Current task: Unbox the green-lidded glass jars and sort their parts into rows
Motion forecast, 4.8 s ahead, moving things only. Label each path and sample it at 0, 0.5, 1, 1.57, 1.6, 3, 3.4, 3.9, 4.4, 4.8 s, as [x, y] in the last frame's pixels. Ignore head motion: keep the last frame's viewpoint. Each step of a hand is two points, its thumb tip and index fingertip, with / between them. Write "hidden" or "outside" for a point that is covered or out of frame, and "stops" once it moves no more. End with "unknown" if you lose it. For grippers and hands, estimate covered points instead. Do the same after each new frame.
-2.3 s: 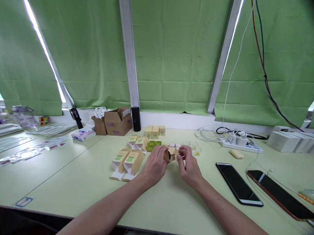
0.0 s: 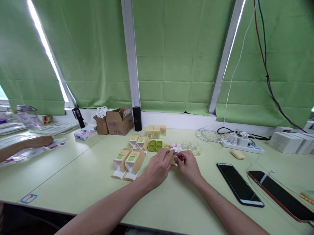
tan carton with green label: [173, 157] [169, 156] [170, 153] [163, 150] [163, 150] [163, 145] [165, 146] [166, 149] [171, 152] [175, 148]
green square jar lid: [175, 155] [176, 154] [178, 164] [184, 160] [184, 161] [178, 161] stops
left hand: [170, 164]/[175, 151] [167, 159]/[172, 146] [167, 159]/[175, 149] [160, 154]/[167, 142] [160, 153]/[166, 142] [159, 145]/[159, 141] [160, 147]/[161, 143] [163, 150]/[165, 144] [165, 148]/[167, 144] [168, 153]/[170, 143]
right hand: [176, 157]/[176, 161] [180, 149]/[181, 153] [176, 157]/[181, 160] [182, 153]/[185, 157] [182, 154]/[185, 158] [178, 157]/[178, 159] [177, 159]/[176, 160] [176, 155]/[174, 151] [174, 156]/[173, 153] [178, 150]/[176, 149]

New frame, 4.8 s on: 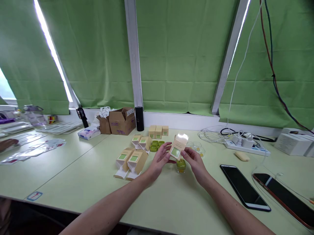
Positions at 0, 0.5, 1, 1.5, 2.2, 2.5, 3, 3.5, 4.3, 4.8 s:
tan carton with green label: [178, 148] [176, 149] [176, 148] [175, 150] [177, 148] [179, 148] [178, 150] [179, 151] [179, 156] [178, 152]
left hand: [171, 154]/[173, 144] [175, 157]/[174, 145] [175, 157]/[173, 146] [175, 158]/[173, 146] [174, 160]/[171, 147] [171, 156]/[174, 147] [175, 160]/[172, 147] [173, 155]/[172, 147] [173, 154]/[171, 158] [170, 150]/[167, 155]

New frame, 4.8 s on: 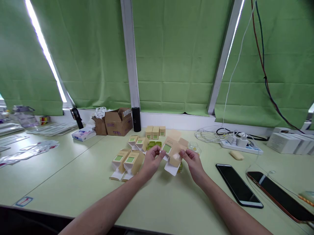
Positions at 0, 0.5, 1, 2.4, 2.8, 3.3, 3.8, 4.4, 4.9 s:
tan carton with green label: [174, 152] [172, 150] [173, 151] [184, 126] [184, 134] [185, 135] stops
left hand: [167, 150]/[164, 156] [161, 153]/[163, 151] [160, 151]/[165, 151] [165, 148]/[165, 149] [166, 150]/[166, 151] [167, 152]/[168, 153] [168, 154]/[169, 152] [169, 164]/[175, 155] [169, 165]/[174, 158]

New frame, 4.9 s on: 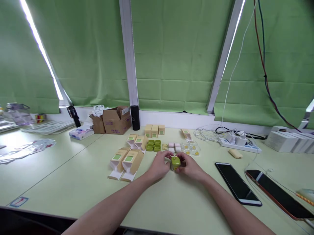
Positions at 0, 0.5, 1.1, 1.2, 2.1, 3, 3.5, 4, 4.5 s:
green square jar lid: [175, 161] [177, 151] [180, 149] [180, 149] [177, 150] [174, 154] [174, 156] [173, 152] [170, 150]
small clear glass jar: [175, 168] [179, 155] [181, 153] [181, 153] [181, 152] [178, 154] [178, 155] [180, 151] [197, 156]
left hand: [168, 164]/[173, 157] [170, 155]/[171, 147] [172, 152]/[172, 148] [171, 152]/[170, 149] [171, 149]/[171, 148] [171, 153]/[171, 154] [170, 154]/[172, 154] [169, 151]/[169, 151] [168, 148]/[164, 150]
right hand: [177, 171]/[175, 160] [183, 153]/[181, 147] [185, 149]/[183, 147] [185, 150]/[183, 147] [177, 154]/[185, 143] [175, 161]/[177, 147] [175, 163]/[175, 148] [181, 161]/[177, 149] [199, 157]/[196, 157]

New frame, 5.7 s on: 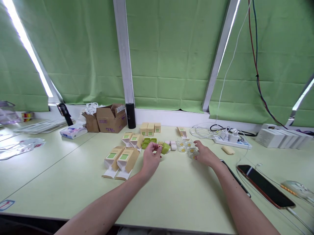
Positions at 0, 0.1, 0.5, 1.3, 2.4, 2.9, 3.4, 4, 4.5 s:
green square jar lid: [165, 148] [165, 148] [165, 148] [164, 151] [172, 149] [168, 150] [170, 153] [170, 153] [173, 150]
white inner jar cap: hidden hidden hidden [167, 152] [176, 150] [172, 151] [170, 150] stops
left hand: [163, 145]/[160, 148] [163, 145]/[160, 148] [164, 145]/[159, 148] [163, 147]/[161, 151] [162, 144]/[160, 151] [166, 149]/[165, 147] [167, 149]/[167, 146] [169, 151]/[169, 145] [168, 153]/[171, 145]
right hand: [196, 157]/[194, 144] [195, 158]/[193, 144] [195, 158]/[193, 142] [174, 157]/[167, 146] [175, 148]/[174, 151] [170, 154]/[172, 148] [171, 155]/[171, 145] stops

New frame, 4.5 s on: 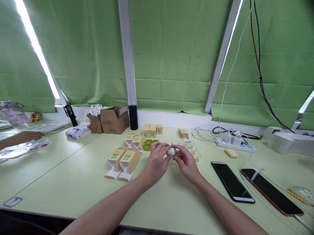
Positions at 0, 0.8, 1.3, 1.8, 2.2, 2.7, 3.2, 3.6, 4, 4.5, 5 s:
green square jar lid: [176, 152] [174, 153] [174, 152] [174, 152] [175, 153] [177, 149] [186, 141] [188, 140] [187, 141] [185, 143] [184, 143]
white inner jar cap: [171, 151] [172, 154] [173, 155] [170, 152] [170, 152] [162, 142] [162, 143] [175, 150] [177, 150] [178, 153] [177, 154]
left hand: [170, 155]/[173, 147] [172, 157]/[176, 148] [170, 158]/[176, 152] [168, 155]/[173, 148] [168, 156]/[173, 148] [162, 144]/[161, 140] [160, 141]/[162, 143] [174, 154]/[175, 149] [177, 155]/[177, 156] [178, 156]/[179, 154] [165, 154]/[169, 153]
right hand: [174, 155]/[172, 147] [176, 153]/[172, 149] [175, 155]/[171, 149] [174, 155]/[171, 146] [174, 156]/[170, 147] [177, 153]/[178, 145] [186, 144]/[189, 139] [188, 143]/[190, 138] [186, 144]/[189, 139] [185, 145]/[187, 140] [184, 145]/[186, 140]

